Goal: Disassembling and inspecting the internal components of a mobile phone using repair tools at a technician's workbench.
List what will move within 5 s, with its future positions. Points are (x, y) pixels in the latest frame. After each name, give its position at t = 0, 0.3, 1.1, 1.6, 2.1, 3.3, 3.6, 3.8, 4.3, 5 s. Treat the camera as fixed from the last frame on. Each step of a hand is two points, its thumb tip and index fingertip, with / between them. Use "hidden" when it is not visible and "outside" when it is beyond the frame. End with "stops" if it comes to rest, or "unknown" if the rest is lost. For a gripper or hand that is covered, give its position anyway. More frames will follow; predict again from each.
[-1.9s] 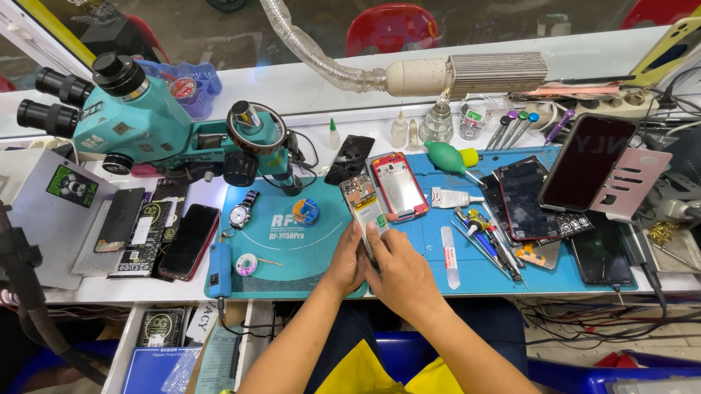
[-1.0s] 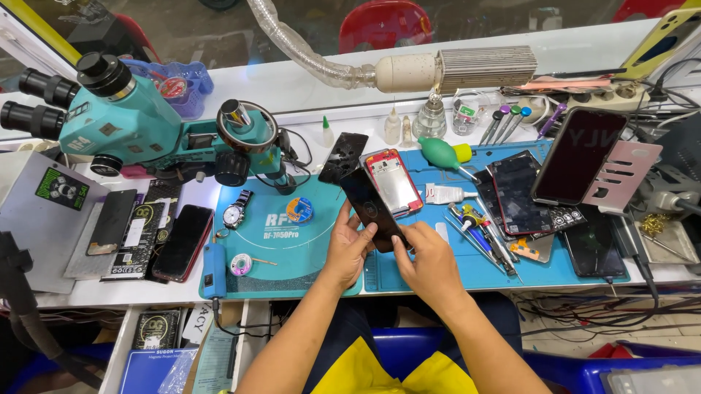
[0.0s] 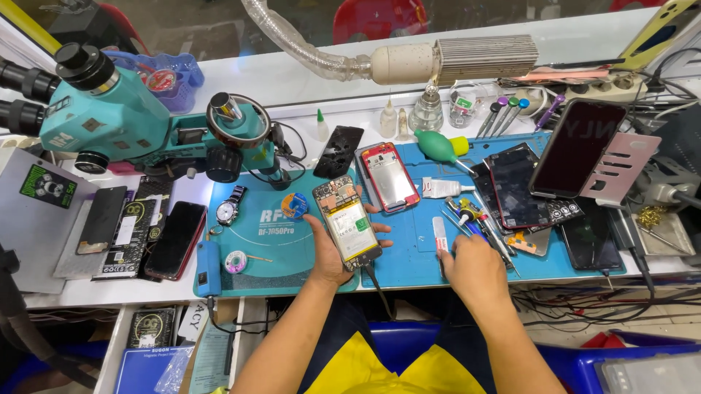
opened smartphone with exposed battery: (347, 222) (353, 227) (378, 234) (378, 233) (379, 233) (379, 234) (366, 224) (359, 220) (366, 222) (382, 231)
flat metal pry tool with red label: (440, 241) (440, 241) (441, 176) (435, 179) (437, 177) (436, 174) (448, 197) (406, 258) (380, 319) (407, 213)
black charging cable: (381, 298) (381, 298) (381, 298) (381, 298) (381, 298) (381, 298) (381, 298) (383, 262) (370, 353) (382, 351)
phone motherboard: (335, 195) (344, 200) (378, 203) (377, 203) (379, 203) (379, 204) (358, 194) (347, 192) (358, 192) (378, 202)
left hand: (301, 213)/(367, 197) (310, 210)/(377, 215) (353, 203)/(402, 212) (352, 203)/(400, 212) (353, 204)/(401, 211) (353, 202)/(403, 213) (333, 198)/(388, 201) (318, 201)/(376, 196) (323, 203)/(382, 202) (342, 206)/(405, 210)
right hand: (444, 253)/(456, 252) (441, 255)/(451, 258) (427, 189)/(431, 183) (419, 194)/(428, 192) (420, 192)/(425, 189) (415, 193)/(425, 185) (429, 214)/(424, 215) (391, 264)/(397, 273) (371, 331)/(396, 339) (400, 212)/(413, 219)

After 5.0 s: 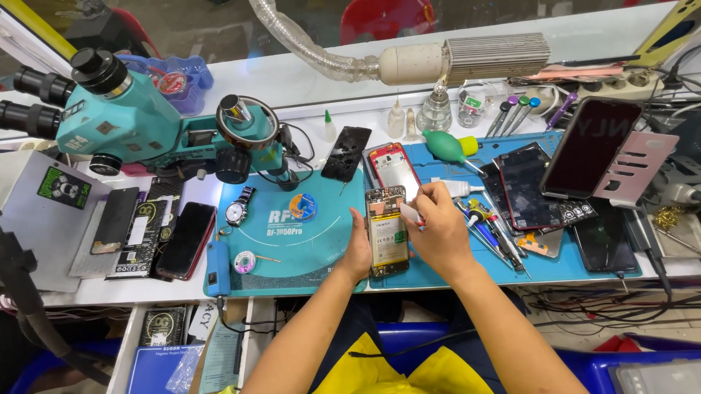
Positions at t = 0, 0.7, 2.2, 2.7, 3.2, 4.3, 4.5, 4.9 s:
flat metal pry tool with red label: (412, 214) (474, 193) (594, 234) hidden hidden (455, 187) (446, 193) (449, 201)
left hand: (348, 207)/(411, 210) (344, 201)/(407, 208) (344, 203)/(406, 212) (343, 202)/(408, 210) (344, 203)/(408, 211) (336, 199)/(401, 203) (336, 198)/(400, 202) (345, 204)/(406, 205)
right hand: (406, 212)/(419, 219) (489, 176)/(449, 193) (539, 244)/(548, 236) unknown

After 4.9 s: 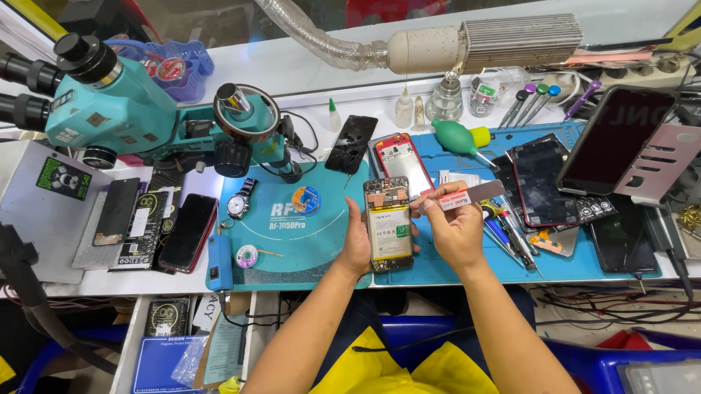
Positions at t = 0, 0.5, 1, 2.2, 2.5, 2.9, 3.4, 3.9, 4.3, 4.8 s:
opened smartphone with exposed battery: (389, 224) (393, 224) (394, 228) (395, 229) (400, 232) (402, 235) (404, 239) (389, 226) stops
flat metal pry tool with red label: (458, 199) (462, 190) (464, 182) (467, 183) (455, 186) (452, 184) (441, 183) (475, 189) (458, 191) (457, 185)
phone motherboard: (386, 192) (388, 192) (393, 197) (395, 199) (400, 201) (405, 204) (404, 206) (385, 193) (386, 195) (391, 198)
left hand: (348, 201)/(412, 203) (356, 199)/(415, 196) (354, 199)/(423, 210) (357, 198)/(420, 207) (365, 200)/(422, 210) (374, 202)/(426, 215) (383, 204)/(428, 214) (376, 194)/(414, 208) (370, 194)/(415, 207) (373, 196)/(417, 212)
right hand: (425, 198)/(429, 198) (429, 198)/(428, 197) (434, 192)/(434, 190) (434, 196)/(433, 194) (425, 203)/(422, 203) (427, 205)/(422, 205) (426, 203)/(418, 202) (437, 189)/(445, 185) (425, 191)/(434, 186) (418, 188)/(425, 185)

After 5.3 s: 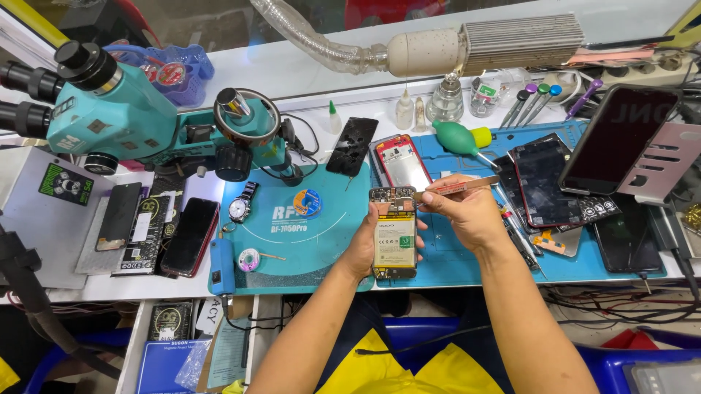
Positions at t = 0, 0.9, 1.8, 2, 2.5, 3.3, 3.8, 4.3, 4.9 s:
flat metal pry tool with red label: (457, 188) (428, 233) (434, 232) (433, 233) (425, 239) (432, 245) (455, 226) (468, 210) (465, 209)
phone motherboard: (392, 201) (397, 199) (396, 197) (391, 197) (390, 203) (399, 214) (408, 208) (421, 191) (416, 196)
left hand: (371, 195)/(423, 217) (379, 200)/(423, 209) (371, 196)/(418, 201) (369, 196)/(411, 194) (372, 193)/(408, 202) (378, 207)/(403, 202) (351, 199)/(415, 204) (358, 201)/(420, 205) (358, 201)/(420, 206)
right hand: (420, 194)/(427, 187) (427, 201)/(417, 199) (423, 210)/(422, 215) (422, 209)/(422, 214) (414, 210)/(412, 214) (417, 222)/(416, 218) (424, 213)/(425, 206) (437, 205)/(439, 202) (435, 205)/(437, 202)

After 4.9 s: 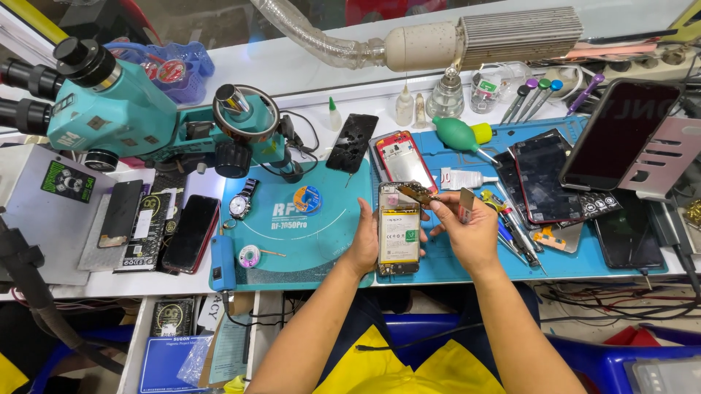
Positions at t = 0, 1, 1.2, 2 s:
phone motherboard: (416, 193) (416, 191) (422, 186) (429, 185)
left hand: (358, 198)/(421, 203) (358, 195)/(422, 203) (358, 194)/(420, 201) (396, 205)/(408, 196)

